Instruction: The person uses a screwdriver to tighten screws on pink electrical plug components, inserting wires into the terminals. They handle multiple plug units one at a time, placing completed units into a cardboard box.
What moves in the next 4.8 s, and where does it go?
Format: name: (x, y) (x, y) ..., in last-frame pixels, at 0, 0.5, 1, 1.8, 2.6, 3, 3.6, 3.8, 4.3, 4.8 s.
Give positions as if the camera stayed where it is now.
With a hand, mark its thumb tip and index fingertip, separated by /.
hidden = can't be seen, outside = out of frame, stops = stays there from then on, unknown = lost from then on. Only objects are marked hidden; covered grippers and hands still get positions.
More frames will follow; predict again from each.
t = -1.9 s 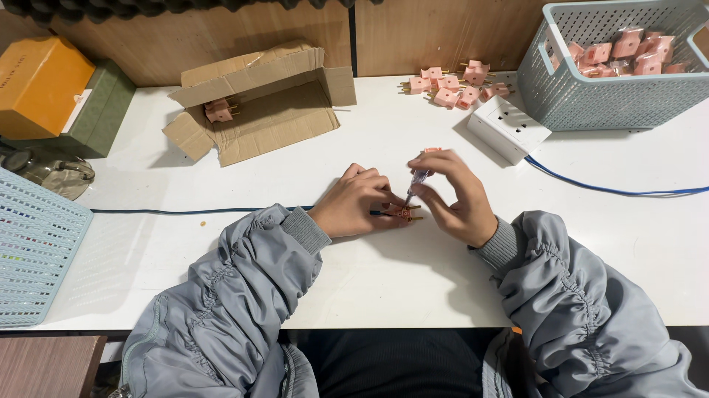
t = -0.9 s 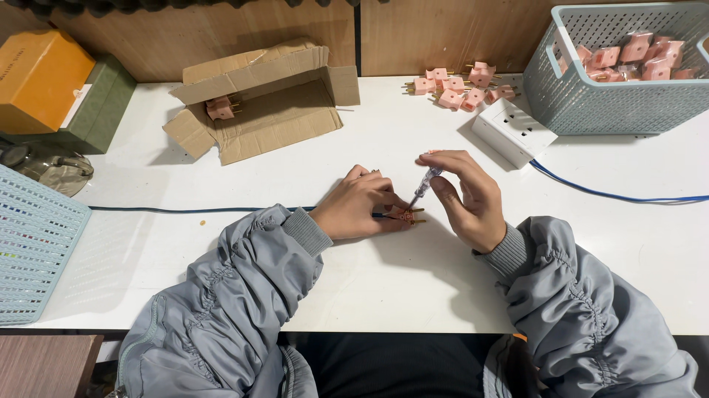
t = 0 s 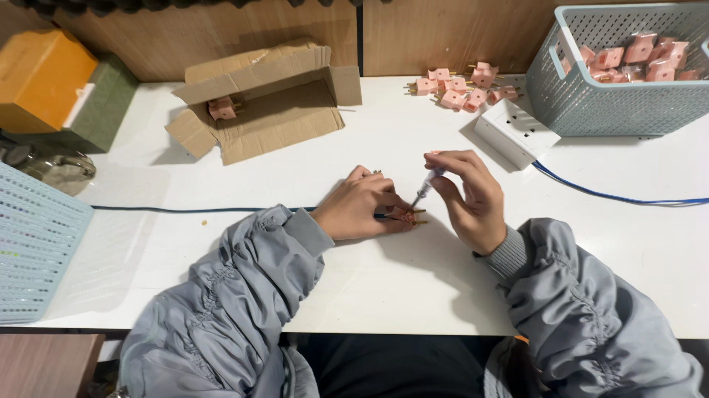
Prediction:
right hand: (436, 177)/(429, 154) (442, 177)/(432, 151) (435, 178)/(427, 145) (425, 191)/(436, 164) (420, 196)/(420, 163) (432, 186)/(421, 159) (430, 190)/(424, 162) stops

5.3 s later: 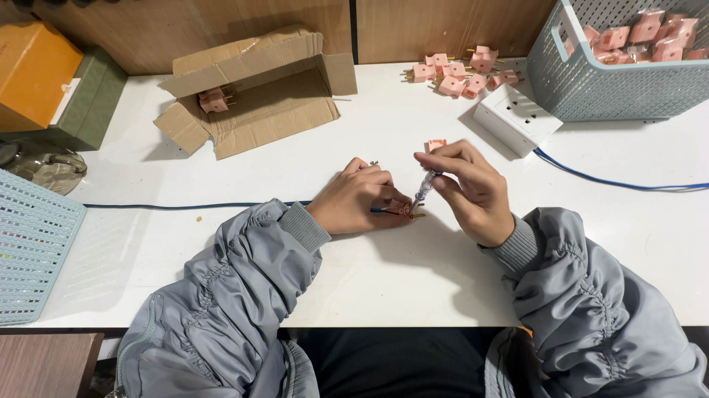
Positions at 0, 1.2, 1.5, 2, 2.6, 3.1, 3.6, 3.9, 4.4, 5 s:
clear-handled screwdriver: (424, 188) (455, 135) (432, 144) (412, 159) stops
dark blue cable with stripped ends: (196, 207) (198, 208) (198, 208) (192, 207) (188, 206) (169, 205) (202, 199) stops
left hand: (408, 222)/(406, 204) (405, 225)/(406, 176) (401, 214)/(380, 198) (381, 202)/(367, 204) (379, 197)/(365, 199) (349, 167)/(343, 171) (339, 137)/(336, 132) (351, 150)/(352, 146) (364, 174)/(357, 154) (361, 171)/(353, 161)
right hand: (434, 177)/(422, 155) (470, 132)/(475, 113) (441, 153)/(444, 138) (405, 223)/(407, 194) (409, 218)/(415, 197) (409, 215)/(413, 195) (404, 220)/(405, 195) (420, 188)/(416, 177) (419, 197)/(416, 189) (415, 200)/(411, 190)

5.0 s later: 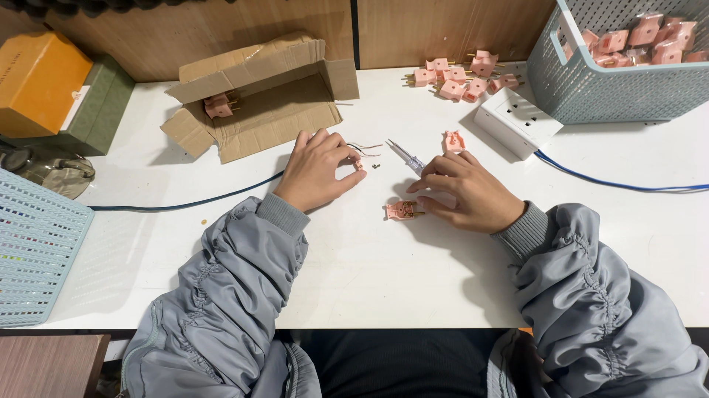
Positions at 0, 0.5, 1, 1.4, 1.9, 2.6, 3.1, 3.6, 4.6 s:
clear-handled screwdriver: (411, 161) (411, 161) (411, 161) (411, 161) (419, 166) (443, 170) (432, 176) stops
small pink plug insert: (358, 165) (406, 205) stops
left hand: (363, 174)/(355, 164) (407, 217)/(405, 201) (408, 219)/(402, 204) (405, 219)/(398, 206) stops
right hand: (416, 202)/(412, 192) (436, 165)/(435, 156) (435, 165)/(434, 156) (433, 168)/(432, 157) (429, 178)/(432, 166) (450, 161)/(445, 145) (429, 177)/(426, 161) stops

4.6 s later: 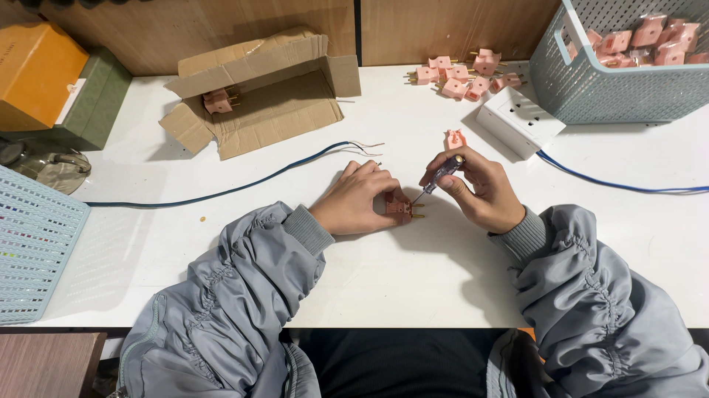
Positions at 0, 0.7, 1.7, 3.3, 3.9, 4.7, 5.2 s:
clear-handled screwdriver: (435, 179) (421, 187) (418, 191) (417, 199) (423, 203) stops
pink plug body with brass prongs: (399, 208) (399, 209) (400, 208) (421, 235) (412, 233) (407, 222) (406, 217)
right hand: (438, 176)/(429, 164) (429, 181)/(420, 157) (427, 180)/(411, 165) (411, 188)/(405, 170) (424, 195)/(416, 168) (425, 195)/(415, 183) (424, 185)/(413, 171)

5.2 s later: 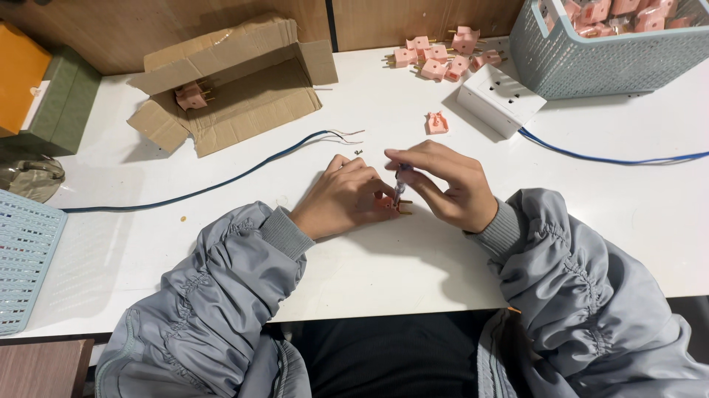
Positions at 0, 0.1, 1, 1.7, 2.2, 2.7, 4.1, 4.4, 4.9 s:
clear-handled screwdriver: (400, 186) (400, 189) (423, 115) (404, 133) stops
pink plug cover: (436, 123) (436, 123) (436, 123) (436, 123) (437, 120) (434, 132) (383, 203) stops
left hand: (397, 217)/(388, 199) (397, 217)/(387, 199) (369, 173)/(370, 159) (349, 150)/(352, 147) (368, 170)/(368, 162) (373, 222)/(367, 198) (361, 186)/(357, 169) (356, 151)/(352, 150) (363, 163)/(354, 163)
right hand: (400, 171)/(386, 157) (397, 176)/(390, 159) (436, 122)/(437, 111) (455, 123)/(449, 109) (441, 128)/(445, 108) (443, 141)/(437, 121) (393, 191)/(387, 177) (397, 169)/(393, 163) (398, 167)/(395, 163)

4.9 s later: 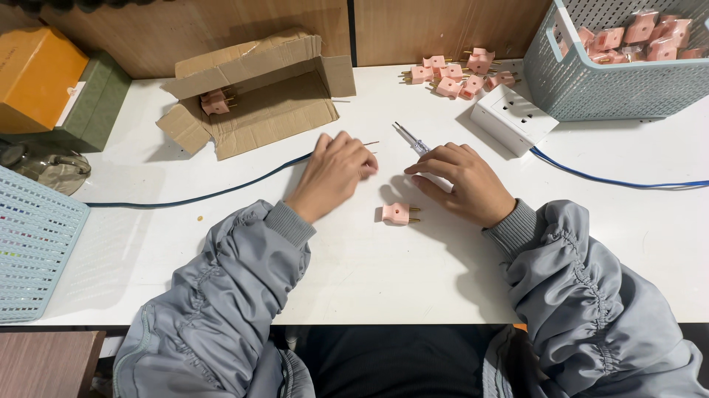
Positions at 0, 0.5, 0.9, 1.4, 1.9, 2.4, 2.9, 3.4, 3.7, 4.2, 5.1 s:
pink plug body with brass prongs: (397, 214) (400, 215) (400, 215) (400, 213) (399, 211) (397, 211) (395, 212) (396, 213) (401, 212) (385, 154) (391, 157)
pink plug cover: (395, 212) (399, 213) (399, 214) (399, 211) (398, 209) (397, 209) (394, 210) (395, 211) (400, 210) (386, 156) (392, 160)
left hand: (377, 172)/(368, 172) (401, 206)/(396, 202) (400, 225)/(400, 207) (396, 218)/(394, 217) (395, 219)/(398, 211) (392, 220)/(393, 213) (395, 224)/(397, 209) (396, 226)/(402, 202) (396, 222)/(399, 212) (377, 156)/(384, 154) (396, 174)/(393, 155)
right hand: (411, 177)/(409, 173) (412, 179)/(410, 174) (413, 178)/(411, 174) (412, 180)/(410, 175) (412, 183)/(410, 178) (410, 188)/(409, 182) (406, 173)/(403, 165) (379, 164)/(379, 157) (381, 161)/(384, 156) (406, 158)/(412, 154) (398, 165)/(406, 159)

